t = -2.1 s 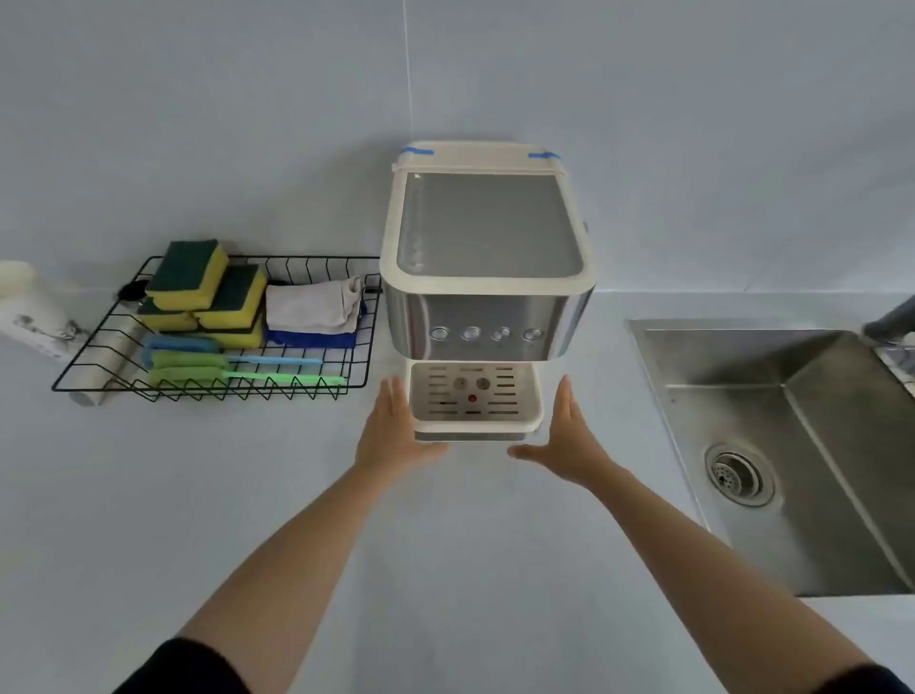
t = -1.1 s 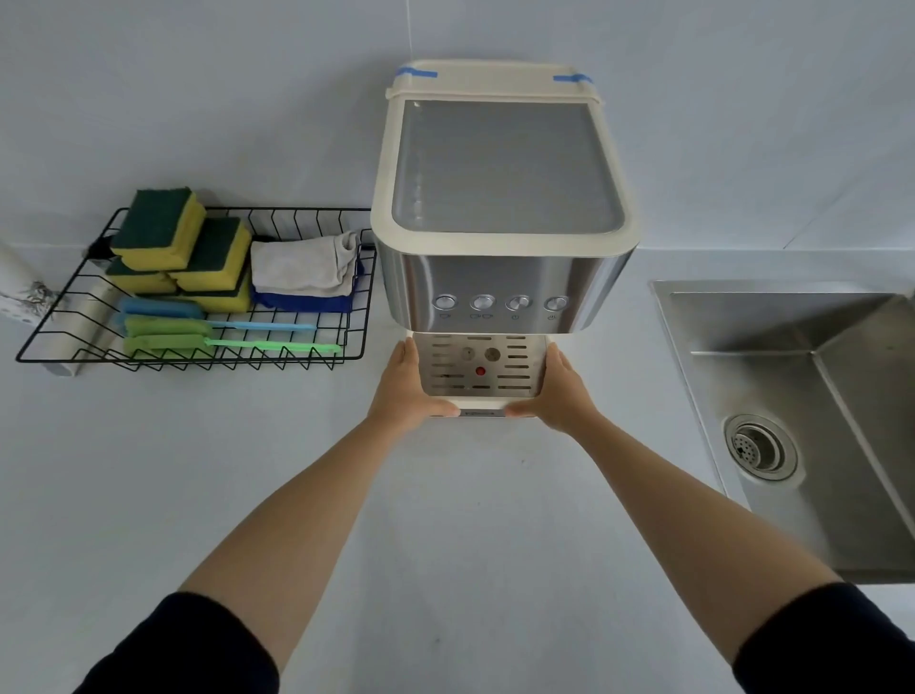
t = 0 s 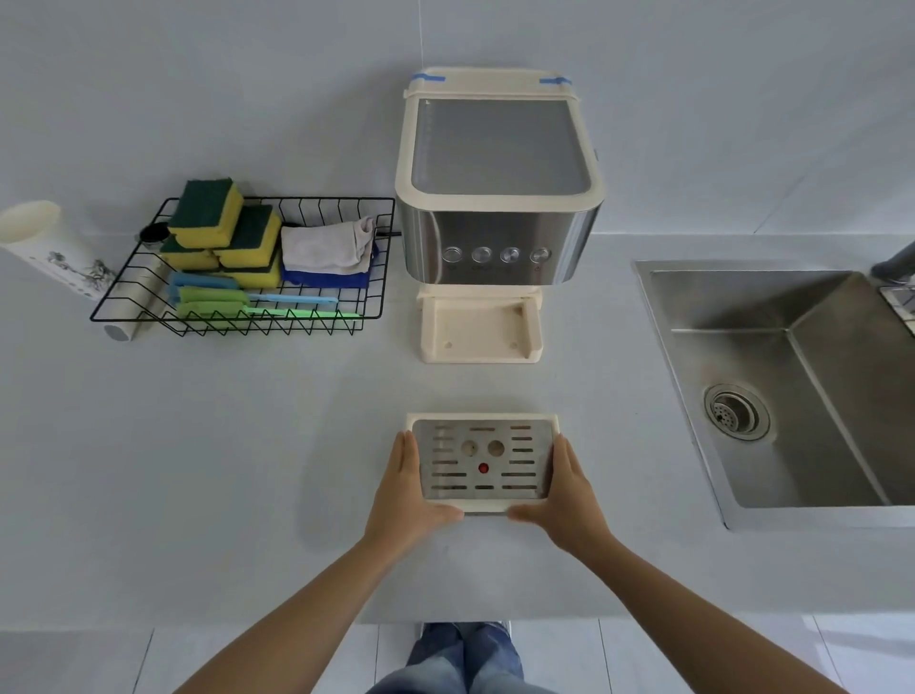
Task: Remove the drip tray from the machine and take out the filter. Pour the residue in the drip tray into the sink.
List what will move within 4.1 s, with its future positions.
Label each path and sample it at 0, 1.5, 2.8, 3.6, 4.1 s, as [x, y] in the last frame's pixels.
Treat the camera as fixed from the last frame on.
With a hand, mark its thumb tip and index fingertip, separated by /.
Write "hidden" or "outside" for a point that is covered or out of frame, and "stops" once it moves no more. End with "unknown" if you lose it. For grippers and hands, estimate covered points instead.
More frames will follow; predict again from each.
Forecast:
slotted metal filter plate: [483, 459] [483, 470] [609, 402] stops
left hand: [466, 509]/[409, 421] [481, 513]/[472, 457] [602, 424]/[588, 392] [561, 395]/[553, 339] [428, 515]/[398, 403]
right hand: [503, 510]/[532, 444] [499, 507]/[490, 456] [624, 423]/[614, 390] [589, 426]/[595, 349] [536, 505]/[556, 402]

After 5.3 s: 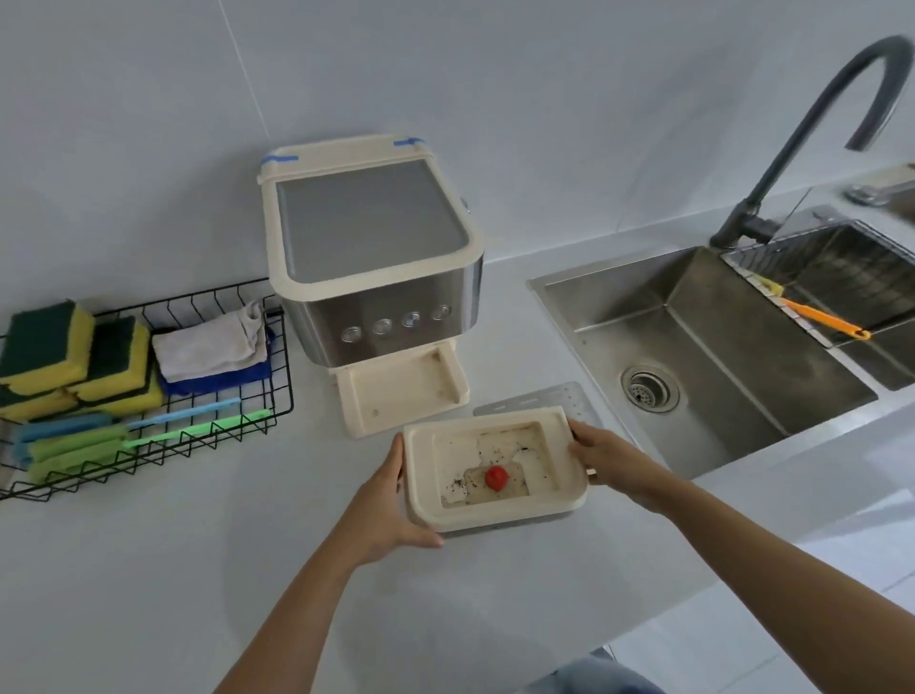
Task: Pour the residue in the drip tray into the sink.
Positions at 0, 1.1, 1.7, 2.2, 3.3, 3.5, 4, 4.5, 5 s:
cream plastic drip tray with red float: [495, 469] [706, 349] [676, 345] [657, 336] [665, 324] [679, 343] [688, 348] [698, 345] [725, 307]
left hand: [449, 547]/[414, 420] [669, 344]/[639, 319] [644, 313]/[626, 296] [638, 280]/[633, 290] [658, 241]/[647, 269] [706, 271]/[651, 309] [699, 310]/[647, 327] [713, 306]/[660, 325] [705, 283]/[664, 286]
right hand: [567, 443]/[542, 414] [765, 324]/[749, 313] [743, 342]/[721, 338] [719, 358]/[697, 362] [709, 341]/[686, 359] [716, 329]/[705, 359] [720, 343]/[723, 364] [732, 338]/[732, 364] [785, 309]/[751, 300]

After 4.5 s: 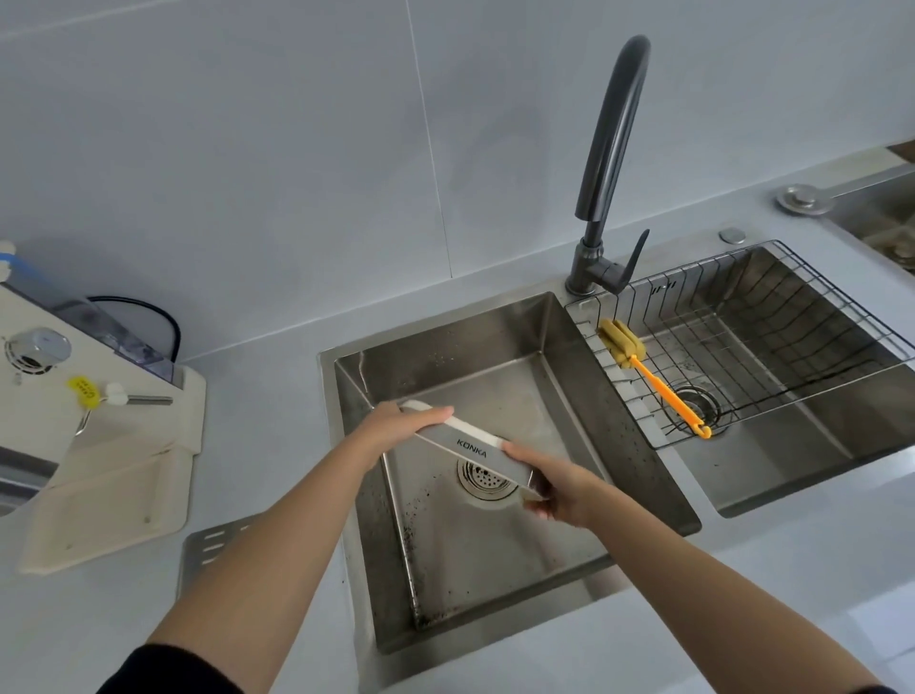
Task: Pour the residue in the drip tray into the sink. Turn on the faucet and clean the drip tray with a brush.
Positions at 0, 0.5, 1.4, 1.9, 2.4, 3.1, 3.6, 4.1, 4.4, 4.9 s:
cream plastic drip tray with red float: [472, 448] [474, 415] [523, 389] [530, 359] [532, 355] [528, 353] [531, 355] [533, 361] [528, 382] [526, 387]
sponge brush with orange handle: [649, 376] [649, 376] [649, 376] [649, 376] [649, 376] [649, 376] [649, 376] [653, 369] [669, 344] [649, 341]
left hand: [461, 412]/[433, 420] [432, 390]/[418, 378] [462, 387]/[464, 381] [471, 364]/[467, 362] [470, 362]/[467, 359] [467, 359]/[464, 356] [470, 357]/[469, 355] [467, 362]/[471, 358] [461, 379]/[462, 380] [459, 385]/[460, 386]
right hand: [496, 448]/[503, 479] [494, 443]/[496, 409] [589, 379]/[579, 351] [620, 222]/[621, 251] [627, 254]/[623, 256] [632, 259]/[630, 257] [634, 271]/[627, 282] [678, 387]/[676, 392] [708, 363]/[700, 370] [726, 370]/[711, 360]

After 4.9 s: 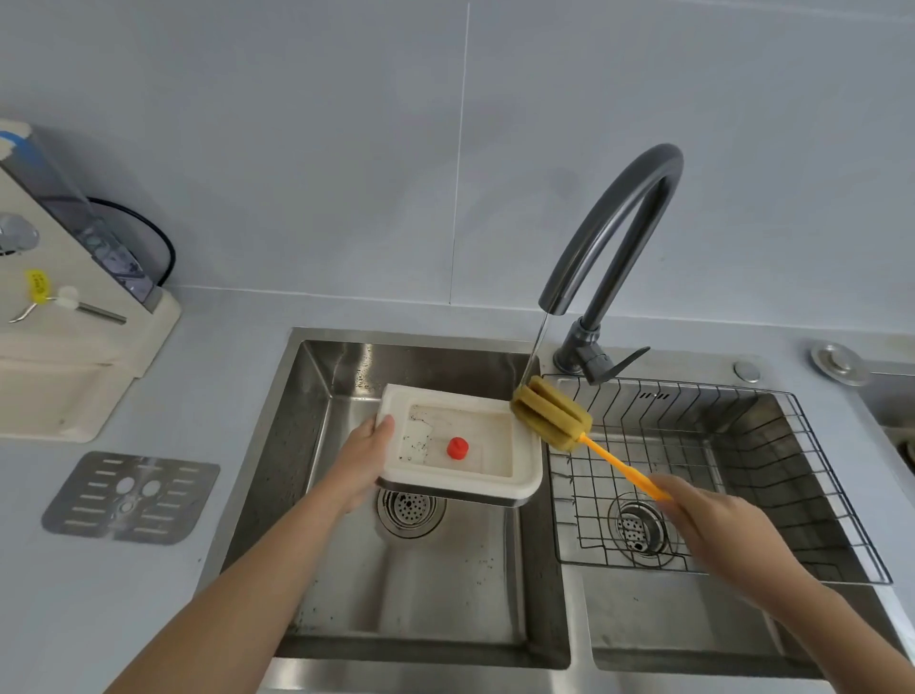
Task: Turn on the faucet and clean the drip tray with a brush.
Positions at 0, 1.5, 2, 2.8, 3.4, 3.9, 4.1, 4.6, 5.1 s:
cream plastic drip tray with red float: [459, 444] [538, 408] [530, 407] [517, 402] [490, 380] [461, 362] [486, 377] [565, 386] [514, 372]
sponge brush with orange handle: [598, 449] [558, 425] [571, 396] [568, 410] [520, 406] [580, 394] [588, 385] [575, 404] [601, 402]
left hand: [391, 415]/[398, 415] [466, 367]/[479, 355] [461, 364]/[471, 348] [448, 359]/[458, 342] [425, 335]/[429, 312] [399, 323]/[407, 304] [425, 333]/[429, 318] [492, 334]/[496, 317] [454, 324]/[456, 303]
right hand: [657, 515]/[648, 497] [682, 494]/[631, 451] [679, 435]/[641, 411] [661, 423]/[630, 411] [635, 438]/[585, 407] [666, 418]/[632, 397] [677, 419]/[640, 396] [704, 492]/[647, 435] [691, 407]/[664, 418]

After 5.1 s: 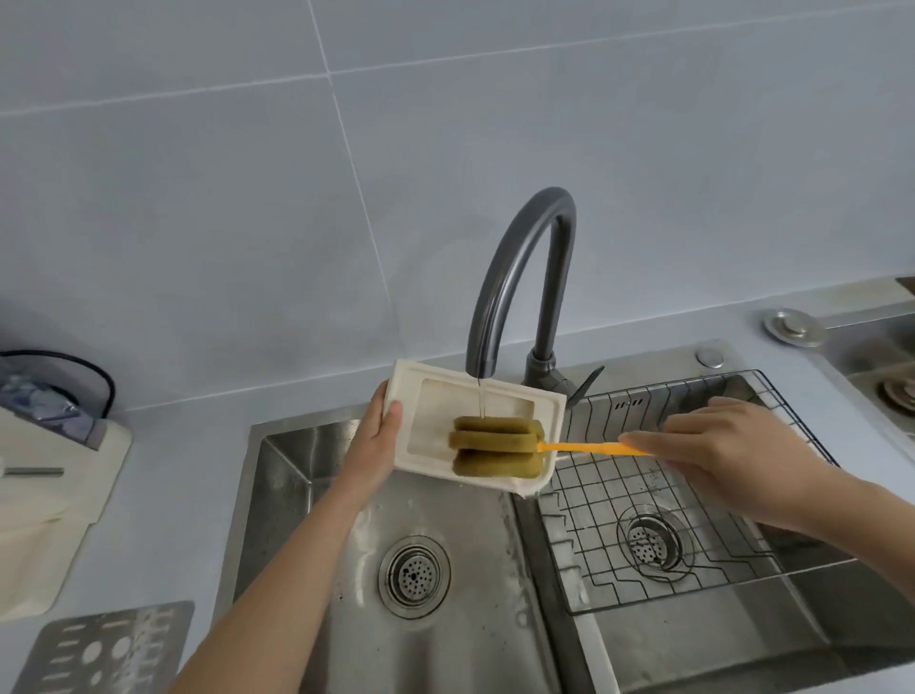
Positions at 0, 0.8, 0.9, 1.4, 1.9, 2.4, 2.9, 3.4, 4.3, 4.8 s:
cream plastic drip tray with red float: [475, 426] [417, 427] [417, 431] [441, 442] [419, 432] [431, 429] [441, 435] [445, 447] [465, 458] [463, 456]
sponge brush with orange handle: [560, 446] [556, 450] [559, 440] [474, 432] [524, 430] [567, 468] [669, 489] [608, 505] [595, 518] [595, 518]
left hand: [402, 394]/[402, 370] [343, 416]/[340, 401] [343, 417]/[339, 402] [362, 422]/[362, 410] [342, 419]/[338, 399] [351, 420]/[347, 401] [358, 429]/[366, 419] [360, 440]/[369, 429] [382, 449]/[393, 443] [379, 447]/[391, 442]
right hand: [646, 433]/[625, 448] [700, 482]/[629, 454] [686, 462]/[626, 445] [587, 465]/[541, 445] [589, 425]/[552, 412] [687, 530]/[634, 498] [706, 542]/[688, 535] [640, 549]/[629, 552] [560, 383]/[603, 368] [544, 361]/[558, 366]

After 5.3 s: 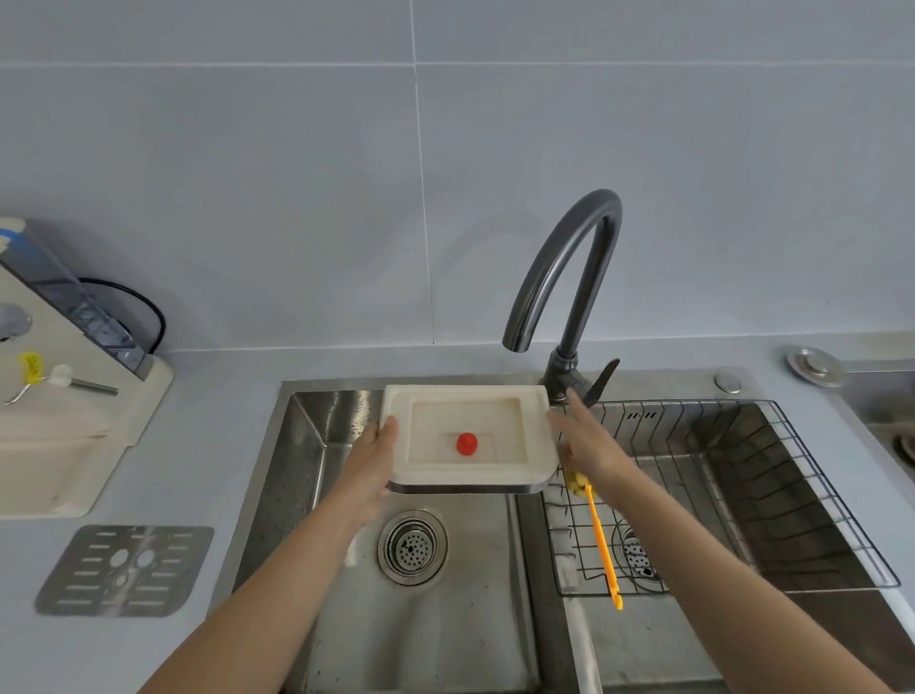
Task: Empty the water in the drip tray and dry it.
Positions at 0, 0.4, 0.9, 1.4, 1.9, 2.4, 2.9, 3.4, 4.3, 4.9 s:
cream plastic drip tray with red float: [469, 438] [419, 498] [400, 509] [409, 489] [416, 499] [428, 464] [434, 516] [427, 519] [435, 501] [404, 502]
left hand: [393, 416]/[401, 413] [353, 474]/[364, 467] [361, 480]/[355, 462] [399, 430]/[342, 433] [418, 439]/[367, 444] [419, 411]/[393, 434] [422, 453]/[374, 474] [405, 455]/[365, 479] [390, 466]/[364, 477] [326, 525]/[330, 472]
right hand: [541, 408]/[545, 381] [482, 506]/[477, 467] [450, 520]/[442, 529] [451, 490]/[444, 537] [463, 487]/[435, 520] [486, 460]/[462, 496] [479, 490]/[464, 536] [473, 485]/[462, 533] [469, 480]/[475, 518] [489, 520]/[480, 442]

